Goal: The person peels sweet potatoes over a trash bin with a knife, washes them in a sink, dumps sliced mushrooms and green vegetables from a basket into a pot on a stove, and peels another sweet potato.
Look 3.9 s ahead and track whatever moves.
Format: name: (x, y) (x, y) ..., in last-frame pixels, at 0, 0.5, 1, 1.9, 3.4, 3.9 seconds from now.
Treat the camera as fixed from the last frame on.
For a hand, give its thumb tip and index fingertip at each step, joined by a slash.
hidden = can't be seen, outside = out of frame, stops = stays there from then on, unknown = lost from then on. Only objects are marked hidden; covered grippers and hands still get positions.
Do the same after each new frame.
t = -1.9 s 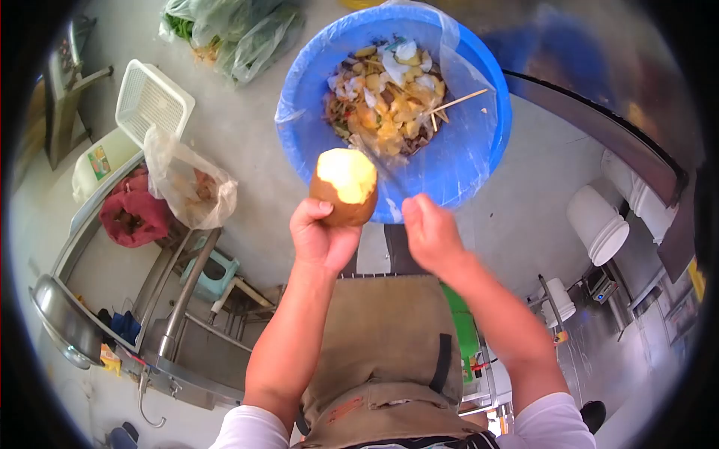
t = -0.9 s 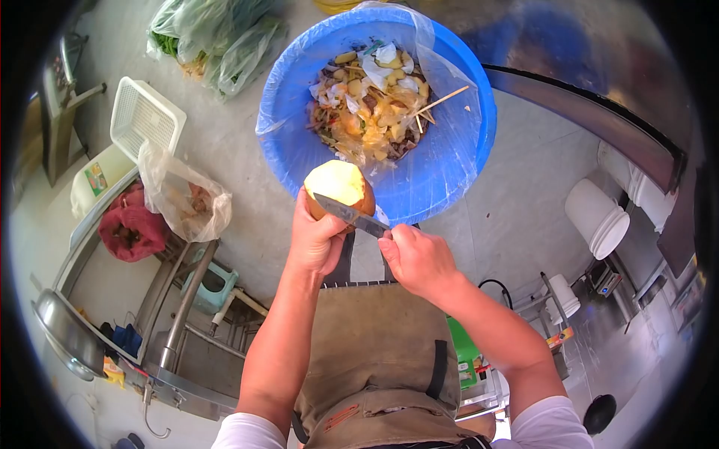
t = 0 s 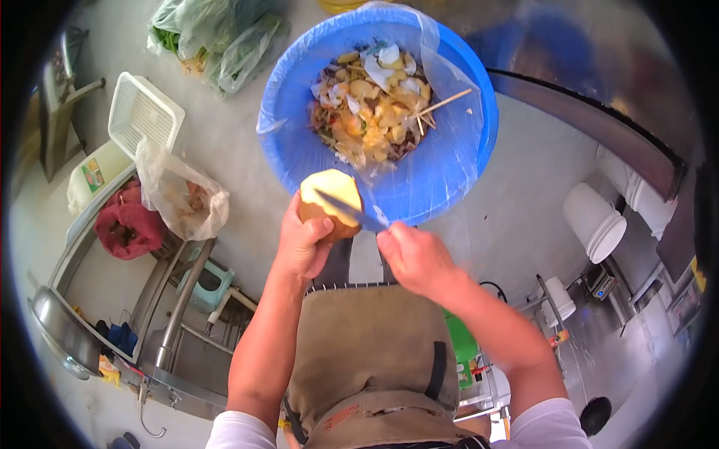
partly peeled yellow sweet potato: (330, 203) (342, 213) (345, 217) (348, 217) (350, 217) (352, 212)
kitchen knife with a pale handle: (365, 220) (364, 235) (363, 233) (359, 232) (369, 214) (367, 220)
left hand: (334, 220)/(326, 181) (346, 233)/(339, 192) (352, 234)/(341, 192) (355, 243)/(349, 198) (358, 252)/(342, 196) (358, 245)/(343, 194)
right hand: (382, 238)/(397, 242) (382, 249)/(402, 248) (381, 248)/(400, 249) (377, 243)/(395, 245) (390, 222)/(404, 229) (384, 229)/(400, 232)

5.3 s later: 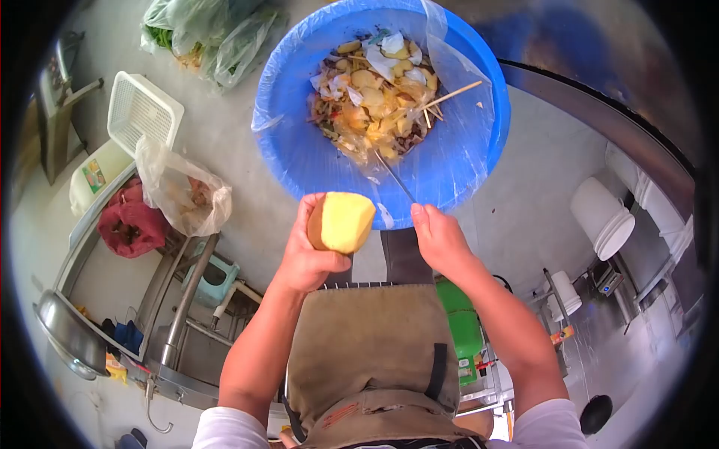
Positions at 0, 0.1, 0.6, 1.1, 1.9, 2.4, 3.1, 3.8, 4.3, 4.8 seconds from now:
partly peeled yellow sweet potato: (340, 223) (344, 227) (394, 444) outside (335, 227) (345, 230) (346, 310) (317, 419) (341, 240) (340, 237)
kitchen knife with a pale handle: (404, 190) (411, 195) (421, 201) (425, 200) (373, 249) (377, 257) (419, 203) (412, 211) (394, 264) (386, 237)
left hand: (346, 267)/(331, 200) (348, 279)/(335, 204) outside outside (348, 274)/(333, 201) (324, 263)/(353, 211) (321, 329)/(359, 274) (273, 429)/(336, 400) (320, 262)/(328, 196) (317, 237)/(338, 207)
right hand: (414, 209)/(421, 224) (421, 211)/(423, 228) (430, 219)/(425, 244) (434, 217)/(428, 242) (389, 264)/(404, 264) (393, 275)/(408, 271) (425, 225)/(426, 241) (417, 232)/(418, 250) (401, 282)/(411, 278) (396, 255)/(408, 257)

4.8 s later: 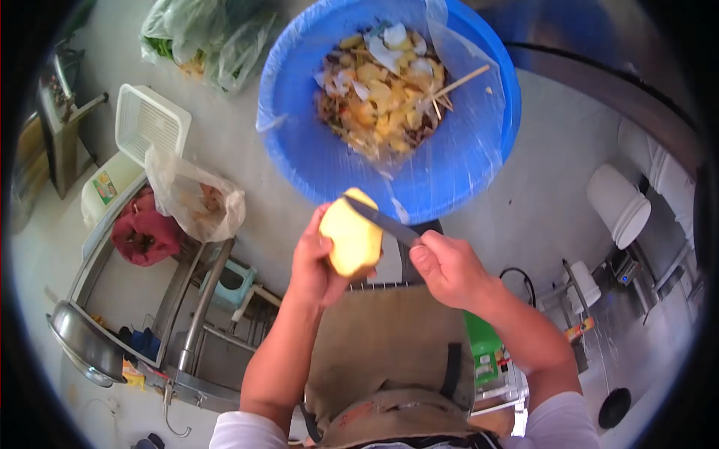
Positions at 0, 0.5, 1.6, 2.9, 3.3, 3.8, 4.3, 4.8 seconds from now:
partly peeled yellow sweet potato: (351, 233) (354, 260) (372, 379) (300, 259) (203, 436) (231, 373) stops
unpeeled reddish-brown sweet potato: hidden hidden hidden hidden hidden (217, 356) (216, 360) (202, 400)
kitchen knife with a pale handle: (400, 232) (411, 202) hidden hidden hidden hidden (195, 403) (182, 404)
left hand: (326, 235)/(348, 203) (314, 272)/(364, 220) (323, 374)/(402, 295) (309, 264)/(329, 237) (206, 430)/(207, 421) (236, 367)/(230, 371) (222, 356)/(218, 353) (206, 393)/(203, 387)
right hand: (411, 250)/(424, 252) (425, 224)/(432, 240) (438, 219)/(430, 236) (421, 211)/(429, 204) (320, 330)/(343, 337) (196, 405)/(197, 409) (200, 397)/(199, 396) (189, 398)/(190, 394)

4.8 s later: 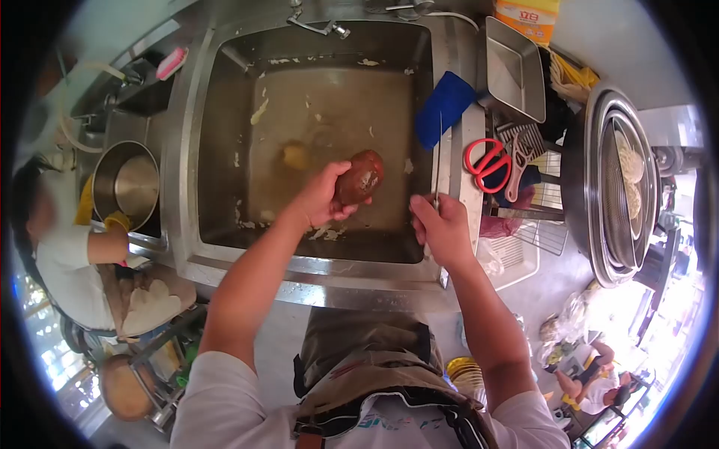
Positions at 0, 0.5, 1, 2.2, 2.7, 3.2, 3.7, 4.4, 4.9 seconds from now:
unpeeled reddish-brown sweet potato: (359, 177) (378, 202) (372, 204) (336, 206) (316, 191) stops
kitchen knife with a pale handle: (437, 185) (419, 186) (409, 189) hidden (454, 246) (547, 176) (558, 189) hidden hidden
left hand: (347, 162)/(367, 179) (353, 172)/(380, 197) (352, 194)/(376, 206) (306, 204)/(303, 203) (312, 195)/(306, 198) (405, 160)/(391, 150) (457, 133)/(447, 116) (303, 198)/(343, 181) (334, 247)/(349, 249)
right hand: (413, 199)/(413, 207) (386, 202)/(388, 185) (396, 196)/(387, 199) (374, 213)/(378, 212) (455, 234)/(467, 230) (536, 200)/(543, 189) (507, 201)/(510, 193) (353, 198)/(348, 185) (345, 168)/(336, 165)

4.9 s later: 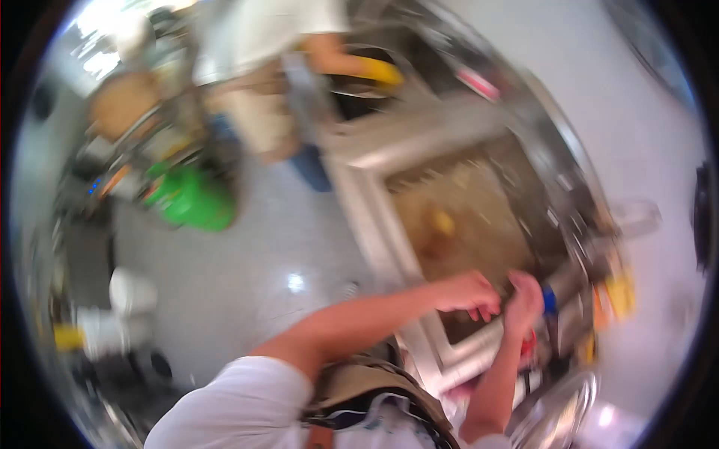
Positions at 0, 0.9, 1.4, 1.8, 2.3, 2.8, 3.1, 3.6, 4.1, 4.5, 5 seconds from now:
left hand: (487, 299)/(486, 306) (192, 328)/(203, 332) (131, 311)/(138, 316) (129, 296)/(132, 301) (96, 241)/(102, 246) (85, 175)/(89, 173) (90, 124)/(93, 131) (106, 96)/(111, 98) (119, 102)/(123, 101) (118, 95)/(120, 95) (92, 100)/(96, 99)
right hand: (516, 278)/(511, 271) (227, 283)/(244, 286) (157, 247)/(173, 249) (133, 227)/(143, 229) (118, 212)/(124, 220) (94, 146)/(101, 140) (100, 131)/(110, 132) (107, 125)/(116, 124) (112, 126)/(121, 126) (116, 117)/(118, 112) (109, 97)/(118, 92)

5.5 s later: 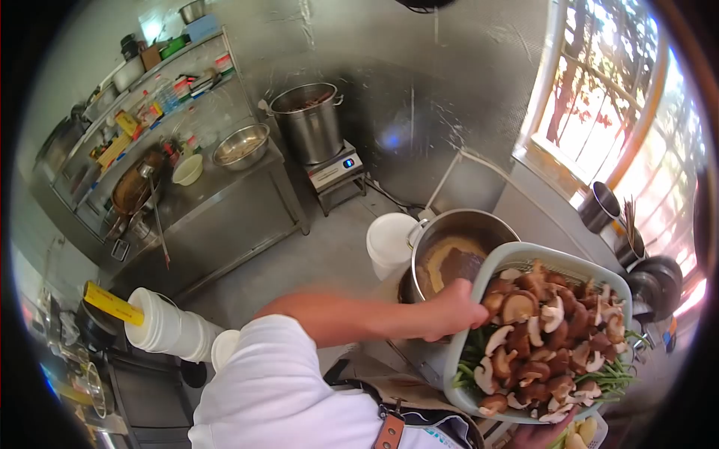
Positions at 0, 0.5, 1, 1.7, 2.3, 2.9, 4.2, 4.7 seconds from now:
pale green basket of sliced mushrooms and green beans: (539, 333) (395, 243) (392, 203) (372, 141) (386, 137) (418, 142) (392, 133) (386, 124)
left hand: (479, 318)/(476, 313) (320, 232)/(345, 230) (326, 201)/(348, 183) (341, 129)/(360, 137) (346, 113)/(367, 131) (330, 180)/(329, 181) (325, 176)/(325, 177) (327, 175)/(329, 172)
right hand: (563, 409)/(570, 392) (464, 306)/(455, 289) (421, 247)/(432, 249) (347, 131)/(358, 143) (357, 131)/(374, 143) (369, 155)/(378, 169) (358, 151)/(366, 164) (355, 160)/(361, 173)

